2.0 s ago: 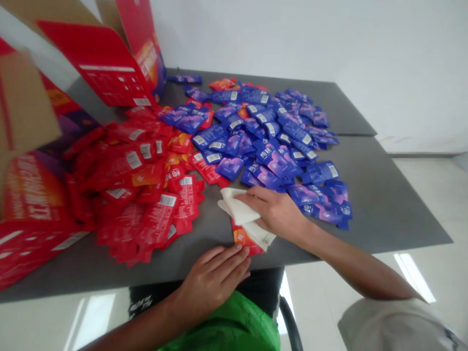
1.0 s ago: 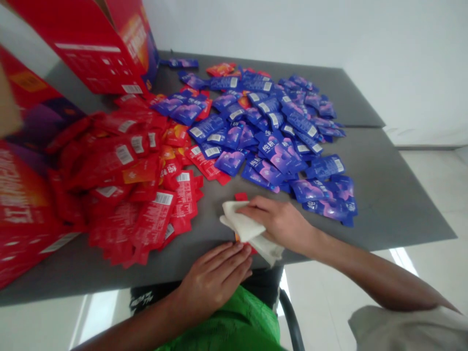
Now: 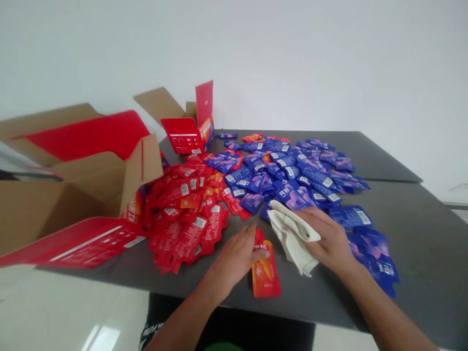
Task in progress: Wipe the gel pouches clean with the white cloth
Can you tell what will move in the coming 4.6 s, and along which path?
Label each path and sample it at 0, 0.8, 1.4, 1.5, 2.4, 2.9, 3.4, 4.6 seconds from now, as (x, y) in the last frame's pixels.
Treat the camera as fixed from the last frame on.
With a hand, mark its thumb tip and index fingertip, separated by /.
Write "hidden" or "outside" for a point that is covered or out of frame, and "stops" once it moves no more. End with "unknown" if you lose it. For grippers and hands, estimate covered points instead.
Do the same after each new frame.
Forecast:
white cloth: (292, 235) (300, 231) (292, 237) (292, 238) (293, 256) (296, 279) (295, 286) (288, 285)
red and orange gel pouch: (265, 267) hidden hidden hidden (225, 192) stops
left hand: (264, 247)/(261, 229) (192, 190)/(194, 188) (188, 178)/(193, 170) (187, 175)/(191, 167) (225, 228)/(225, 246) (223, 187)/(224, 189) (242, 167)/(238, 161) unknown
right hand: (299, 229)/(287, 215) (305, 224)/(295, 212) (297, 228)/(286, 215) (296, 230)/(284, 217) (284, 245)/(274, 237) (277, 270)/(273, 263) (278, 281)/(280, 272) (277, 288)/(272, 274)

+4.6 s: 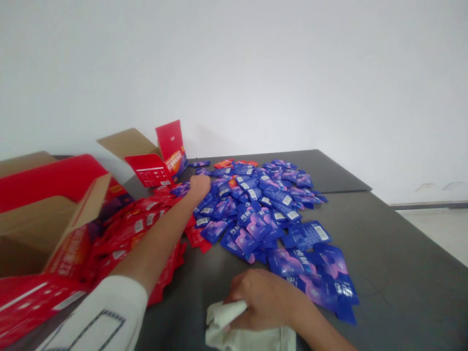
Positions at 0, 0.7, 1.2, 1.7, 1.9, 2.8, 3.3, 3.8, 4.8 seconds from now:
white cloth: (241, 330) (254, 327) (255, 284) (246, 264) (244, 257) (193, 347) outside (203, 341) (220, 293)
red and orange gel pouch: hidden (215, 164) (204, 347) (206, 315) (208, 310) (211, 303) (211, 305) (210, 305) (203, 320)
right hand: (225, 337)/(228, 317) (231, 320)/(240, 309) (240, 262)/(248, 268) (239, 248)/(247, 253) (242, 246)/(242, 240) (207, 330)/(193, 313) (208, 330)/(193, 314) (215, 323)/(201, 306) (225, 293)/(215, 276)

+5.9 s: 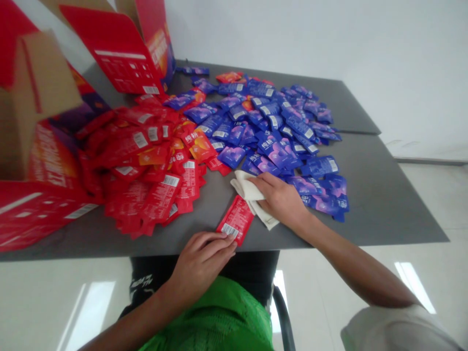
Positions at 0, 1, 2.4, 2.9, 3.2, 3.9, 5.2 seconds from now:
white cloth: (252, 197) (245, 215) (265, 201) (291, 216) (292, 215) (251, 222) (246, 207)
red and orange gel pouch: (238, 219) (235, 223) (240, 220) (249, 216) (263, 215) (244, 212) (240, 217)
left hand: (232, 254)/(239, 246) (232, 253)/(238, 248) (241, 249)/(242, 240) (253, 215)/(245, 188) (253, 211)/(257, 210) (236, 263)/(242, 248) (230, 256)/(244, 246)
right hand: (257, 197)/(246, 183) (251, 210)/(238, 197) (275, 198)/(263, 179) (295, 210)/(291, 200) (297, 210)/(294, 198) (259, 222)/(246, 208) (251, 205)/(238, 194)

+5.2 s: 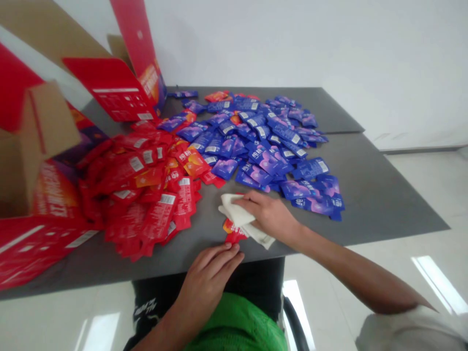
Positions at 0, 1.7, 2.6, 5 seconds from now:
white cloth: (243, 216) (284, 210) (284, 212) hidden
red and orange gel pouch: (235, 227) hidden (151, 137) (151, 137)
left hand: (231, 268)/(245, 256) (154, 128)/(160, 130) (212, 224)/(225, 240) (239, 122)/(233, 117)
right hand: (247, 214)/(234, 204) (290, 209)/(282, 198) (288, 209)/(281, 199) unknown

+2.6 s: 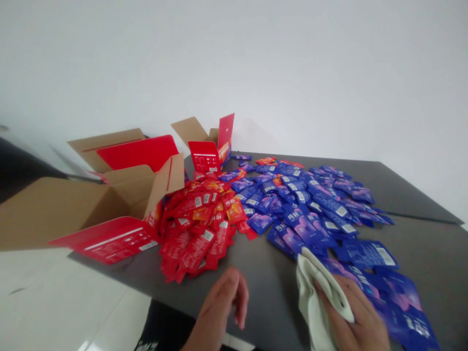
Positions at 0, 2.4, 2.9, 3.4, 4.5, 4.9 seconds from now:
white cloth: (319, 297) hidden hidden (293, 316) (317, 294) (259, 305)
red and orange gel pouch: (278, 181) (280, 181) (279, 182) (294, 176) (268, 285) (269, 278)
left hand: (237, 272)/(243, 298) (281, 183)/(276, 178) (285, 182)/(281, 177) (293, 171)/(283, 175) (261, 341)/(274, 323) (258, 346)/(263, 333)

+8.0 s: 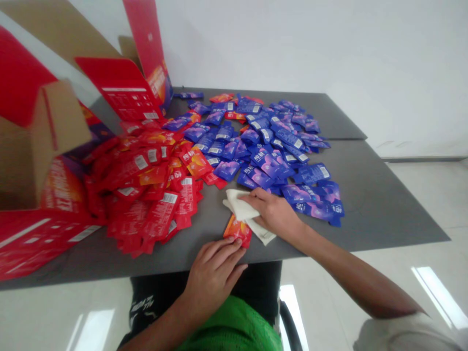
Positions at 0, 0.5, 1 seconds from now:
white cloth: (246, 213) (245, 216) (244, 223)
right hand: (254, 211)/(240, 198) (252, 214)/(238, 200) (251, 221)/(236, 208)

